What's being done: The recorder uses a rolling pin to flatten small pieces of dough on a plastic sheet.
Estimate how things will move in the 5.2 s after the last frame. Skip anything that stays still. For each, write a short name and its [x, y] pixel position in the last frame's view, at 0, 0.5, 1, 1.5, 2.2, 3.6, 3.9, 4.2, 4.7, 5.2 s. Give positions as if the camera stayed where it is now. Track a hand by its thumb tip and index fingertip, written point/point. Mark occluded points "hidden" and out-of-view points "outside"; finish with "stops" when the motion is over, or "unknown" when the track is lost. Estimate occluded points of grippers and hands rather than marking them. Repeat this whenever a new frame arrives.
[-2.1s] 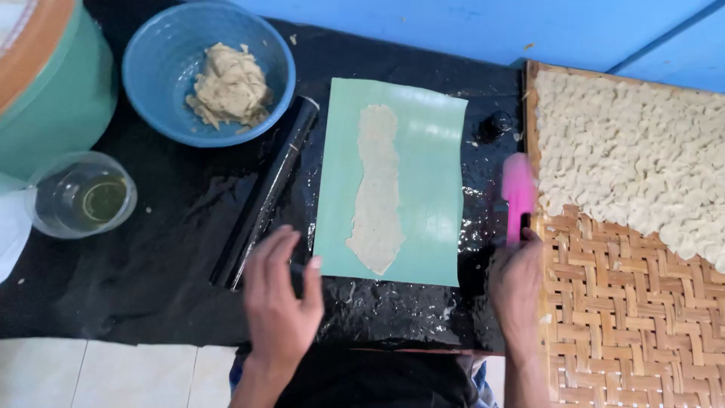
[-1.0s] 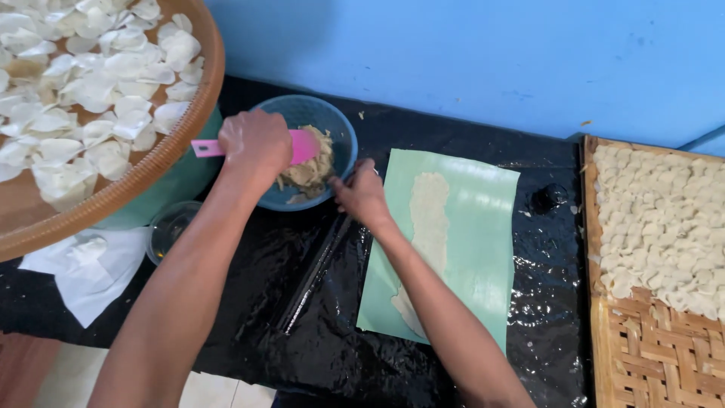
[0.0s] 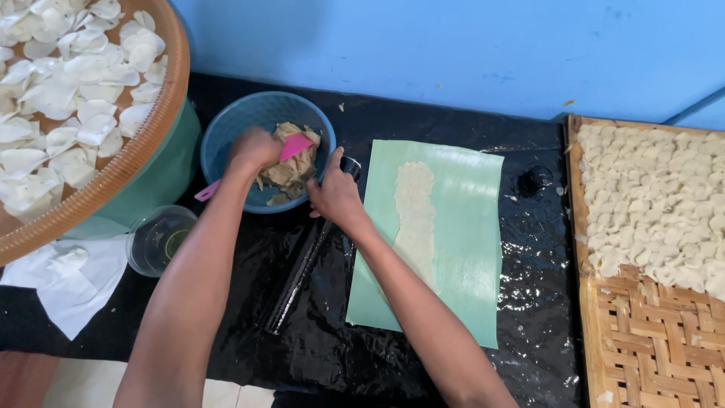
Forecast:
pink spatula: [261, 164] [299, 245] [317, 308] [300, 323] [245, 255] stops
black rolling pin: [312, 247] [312, 247] [312, 247] [312, 247] [312, 247] [343, 266] [345, 279] [343, 302] [341, 276] [356, 245]
small dough lump: hidden [345, 200] [368, 260] [358, 275] stops
left hand: [279, 140]/[267, 147] [302, 231]/[295, 240] [312, 321]/[340, 282] [293, 341]/[333, 301] [301, 286]/[277, 256] [354, 300]/[342, 254] [350, 336]/[344, 291] [348, 340]/[342, 308] [355, 304]/[343, 267] [357, 224]/[332, 197]
right hand: [313, 181]/[344, 152] [401, 234]/[414, 203] [451, 332]/[459, 300] [447, 337]/[454, 296] [392, 314]/[393, 286] [410, 271]/[418, 234] [416, 311]/[425, 269] [418, 351]/[422, 309] [411, 287]/[413, 254] [403, 216]/[410, 189]

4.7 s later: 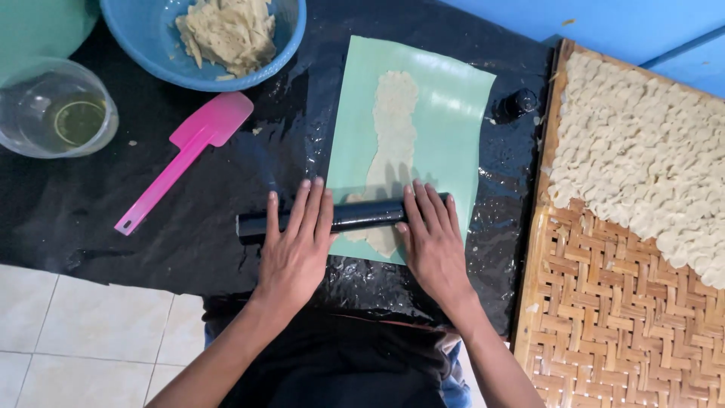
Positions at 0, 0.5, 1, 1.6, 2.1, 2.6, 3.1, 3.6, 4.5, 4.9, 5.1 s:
black rolling pin: [344, 216] [353, 174] [354, 180] [343, 217] [359, 219] [366, 193] [372, 158] [381, 196] [388, 232] [384, 207] [384, 229]
green plastic sheet: [406, 153] [406, 153] [419, 159] [414, 176] [411, 181] stops
left hand: [336, 234]/[326, 191] [345, 139]/[316, 96] [345, 201]/[334, 168] [332, 241]/[323, 204] [345, 240]/[346, 210] [357, 209]/[348, 161] [349, 177]/[348, 138] [366, 236]/[347, 174] [359, 252]/[348, 203] [366, 198]/[347, 149] [360, 253]/[344, 203]
right hand: [400, 222]/[409, 186] [401, 137]/[411, 104] [365, 102]/[372, 70] [366, 76]/[370, 48] [396, 233]/[405, 194] [402, 195]/[410, 156] [436, 98]/[456, 76] [412, 194]/[439, 153] [406, 255]/[423, 215] [406, 198]/[424, 159] [402, 248]/[428, 208]

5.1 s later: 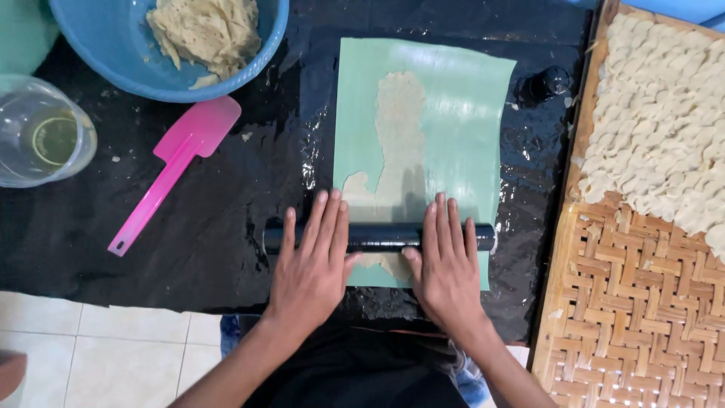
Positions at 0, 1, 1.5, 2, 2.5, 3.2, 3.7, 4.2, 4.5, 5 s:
pink spatula: [177, 167] [189, 170] [91, 37] outside outside outside outside outside outside outside
black rolling pin: [378, 238] [397, 159] [402, 152] [400, 151] [402, 145] [395, 152] [395, 154] [393, 155] [397, 151] [395, 150]
left hand: [361, 255]/[340, 204] [188, 194]/[172, 164] [114, 43]/[127, 11] outside outside outside outside outside outside outside
right hand: [406, 248]/[434, 203] [422, 94]/[442, 57] [422, 82]/[438, 53] [425, 81]/[440, 54] [422, 79]/[438, 48] [416, 87]/[434, 63] [416, 92]/[431, 70] [416, 92]/[430, 72] [418, 90]/[433, 68] [417, 84]/[432, 65]

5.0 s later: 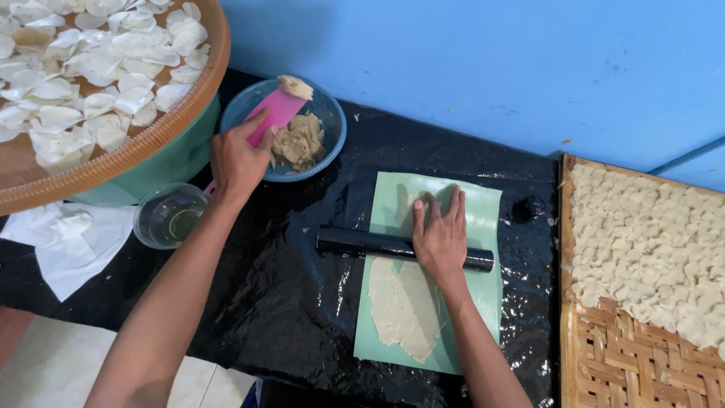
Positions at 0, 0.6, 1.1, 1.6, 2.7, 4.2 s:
pink spatula: [258, 130] [302, 286] [311, 289] [388, 309] [270, 250] [270, 250]
black rolling pin: [404, 248] [400, 236] [392, 234] [390, 224] [369, 269] [398, 306]
green plastic sheet: [432, 272] [432, 272] [432, 272] [418, 261] [402, 238] [402, 238]
small dough lump: [296, 87] [359, 264] [369, 266] [453, 306] [430, 254] [430, 254]
left hand: [272, 127]/[266, 107] [310, 296]/[305, 280] [318, 294]/[318, 285] [369, 327]/[408, 303] [360, 283]/[370, 239] [373, 328]/[406, 297]
right hand: [418, 202]/[429, 194] [417, 184]/[437, 172] [408, 226]/[413, 204] [429, 246]/[434, 219] [430, 300]/[436, 261] [446, 328]/[462, 291]

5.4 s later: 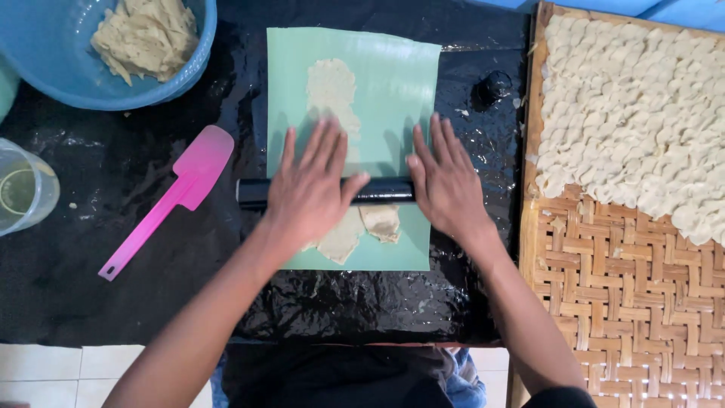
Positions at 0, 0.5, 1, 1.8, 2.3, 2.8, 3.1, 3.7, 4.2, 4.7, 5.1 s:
black rolling pin: [351, 192] [351, 173] [348, 213] [353, 170] [348, 213] [349, 173] [349, 180] [349, 175] [352, 127] [346, 134] [350, 201]
left hand: [363, 171]/[341, 128] [353, 198]/[349, 158] [360, 228]/[350, 178] [365, 163]/[348, 136] [358, 232]/[352, 196] [368, 142]/[348, 97] [370, 168]/[347, 115] [364, 174]/[344, 130] [362, 57]/[336, 13] [350, 157]/[344, 121] [357, 218]/[347, 170]
right hand: [414, 158]/[421, 125] [433, 133]/[430, 118] [412, 206]/[432, 164] [465, 75]/[466, 54] [415, 207]/[419, 179] [413, 141]/[424, 106] [409, 163]/[426, 121] [407, 172]/[424, 130] [428, 55]/[448, 22] [426, 104]/[427, 88] [415, 202]/[427, 165]

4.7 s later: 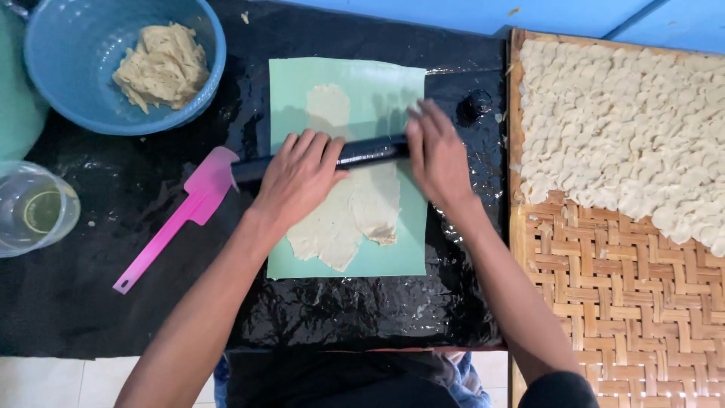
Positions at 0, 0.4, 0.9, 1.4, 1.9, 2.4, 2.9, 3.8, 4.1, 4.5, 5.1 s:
black rolling pin: [340, 156] [346, 220] [343, 199] [341, 174] [343, 192] [345, 168] [347, 126] [349, 170] [349, 177] [350, 178] [338, 165]
left hand: [344, 178]/[337, 144] [353, 236]/[341, 190] [357, 191]/[333, 146] [355, 139]/[331, 93] [355, 204]/[345, 152] [361, 162]/[336, 118] [350, 59]/[317, 25] [359, 183]/[338, 151] [351, 164]/[328, 118] [344, 200]/[342, 163] [327, 190]/[318, 154]
right hand: [413, 126]/[413, 111] [408, 217]/[417, 182] [398, 187]/[415, 148] [400, 133]/[416, 98] [400, 181]/[422, 140] [395, 159]/[414, 117] [399, 73]/[416, 44] [390, 111]/[405, 76] [400, 142]/[419, 105] [411, 169]/[421, 139] [386, 181]/[394, 170]

